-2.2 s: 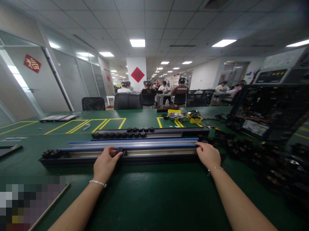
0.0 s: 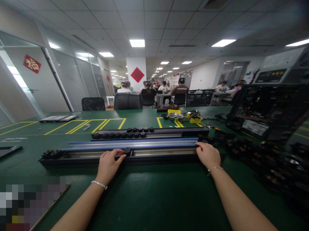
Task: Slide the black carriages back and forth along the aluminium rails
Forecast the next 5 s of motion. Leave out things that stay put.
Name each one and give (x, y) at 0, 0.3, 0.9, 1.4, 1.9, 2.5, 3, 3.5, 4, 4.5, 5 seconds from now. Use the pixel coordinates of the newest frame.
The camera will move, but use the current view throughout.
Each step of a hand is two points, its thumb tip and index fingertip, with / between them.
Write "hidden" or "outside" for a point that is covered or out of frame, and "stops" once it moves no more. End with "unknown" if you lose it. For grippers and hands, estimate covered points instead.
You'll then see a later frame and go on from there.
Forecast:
black slider carriage: (128, 152) (129, 152) (131, 152) (133, 152) (134, 152) (135, 152) (137, 152) (138, 152) stops
left hand: (125, 155)/(123, 153) (125, 156)/(124, 153) (127, 157)/(126, 153) (129, 159)/(128, 153) (130, 160)/(130, 153) (131, 162)/(131, 153) (132, 163)/(133, 153) (132, 164)/(134, 154) (133, 165)/(136, 154) (133, 166)/(136, 154) (131, 167)/(136, 154)
right hand: (200, 148)/(195, 144) (200, 148)/(195, 144) (200, 147)/(195, 144) (200, 147)/(195, 145) (200, 148)/(195, 144) (200, 148)/(195, 145) (200, 147)/(195, 145) (196, 147)/(191, 141) (156, 162)/(150, 152) (150, 162)/(143, 154) (151, 162)/(144, 154)

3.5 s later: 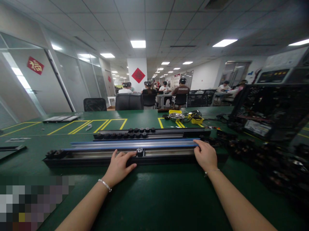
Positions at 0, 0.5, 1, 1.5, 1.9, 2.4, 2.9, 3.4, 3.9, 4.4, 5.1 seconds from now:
black slider carriage: (140, 152) (141, 152) (140, 152) (142, 152) (143, 152) (145, 152) (146, 152) (147, 152) (149, 152) (150, 152) (152, 151)
right hand: (197, 147)/(193, 141) (158, 162)/(152, 152) (152, 163)/(144, 154) (153, 162)/(145, 154) (154, 162)/(147, 154) (155, 162)/(149, 154) (156, 162)/(150, 154) (157, 161)/(151, 154) (157, 162)/(152, 154) (158, 161)/(154, 154) (158, 161)/(155, 154)

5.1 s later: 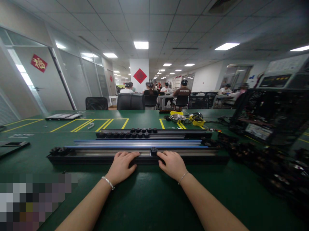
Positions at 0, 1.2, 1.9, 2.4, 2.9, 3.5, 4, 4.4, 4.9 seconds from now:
black slider carriage: (154, 151) (156, 151) (158, 151) (160, 151) (161, 151) (163, 151) (165, 151) (166, 151) (168, 151)
right hand: (160, 161)/(157, 155) (157, 152)/(157, 149) (159, 152)/(160, 149) (160, 153)/(161, 149) (162, 153)/(162, 150) (163, 152)/(164, 150) (165, 153)/(166, 150) (166, 152)/(167, 150) (168, 152)/(169, 150)

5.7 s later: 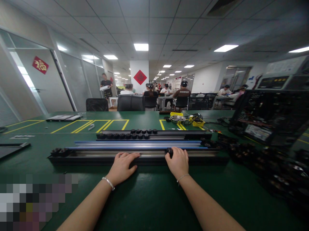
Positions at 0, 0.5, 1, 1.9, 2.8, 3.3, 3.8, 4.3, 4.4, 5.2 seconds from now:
black slider carriage: (169, 152) (171, 152) (172, 152) (175, 152) (176, 152) (178, 152) (179, 152) (180, 152) stops
right hand: (169, 153)/(170, 151) (170, 153)/(171, 151) (171, 153)/(172, 151) (174, 153)/(175, 151) (175, 153)/(176, 150) (176, 153)/(178, 150) (178, 153)/(179, 150) (179, 153)/(180, 150) stops

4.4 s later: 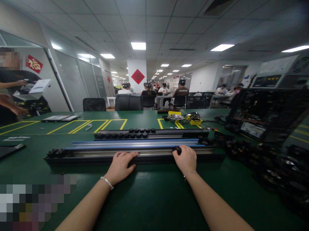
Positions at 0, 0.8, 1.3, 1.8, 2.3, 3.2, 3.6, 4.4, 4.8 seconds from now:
black slider carriage: (178, 150) (180, 150) (182, 150) (183, 150) (185, 150) (189, 149) (191, 149) (193, 150) (194, 149)
right hand: (177, 151)/(178, 148) (179, 151)/(180, 149) (180, 151)/(181, 148) (181, 151)/(183, 148) (184, 150)/(185, 149) (188, 151)/(189, 149) (189, 150)/(190, 149) (191, 150)/(192, 149) (193, 150)/(194, 149)

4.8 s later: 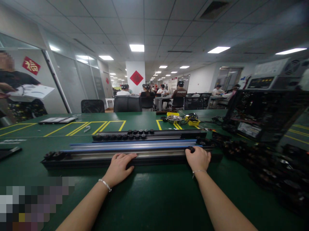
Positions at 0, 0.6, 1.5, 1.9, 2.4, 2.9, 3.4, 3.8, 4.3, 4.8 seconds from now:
black slider carriage: (192, 150) (193, 150) (195, 150) (197, 150) (200, 150) (202, 150) (204, 150) (204, 150) (207, 150) (208, 150)
right hand: (190, 151)/(191, 150) (191, 151)/(193, 149) (194, 151)/(195, 149) (195, 151)/(197, 149) (197, 150)/(199, 149) (200, 150)/(202, 149) (201, 150)/(203, 148) (202, 150)/(204, 148) (203, 150)/(206, 148) (205, 150)/(207, 148)

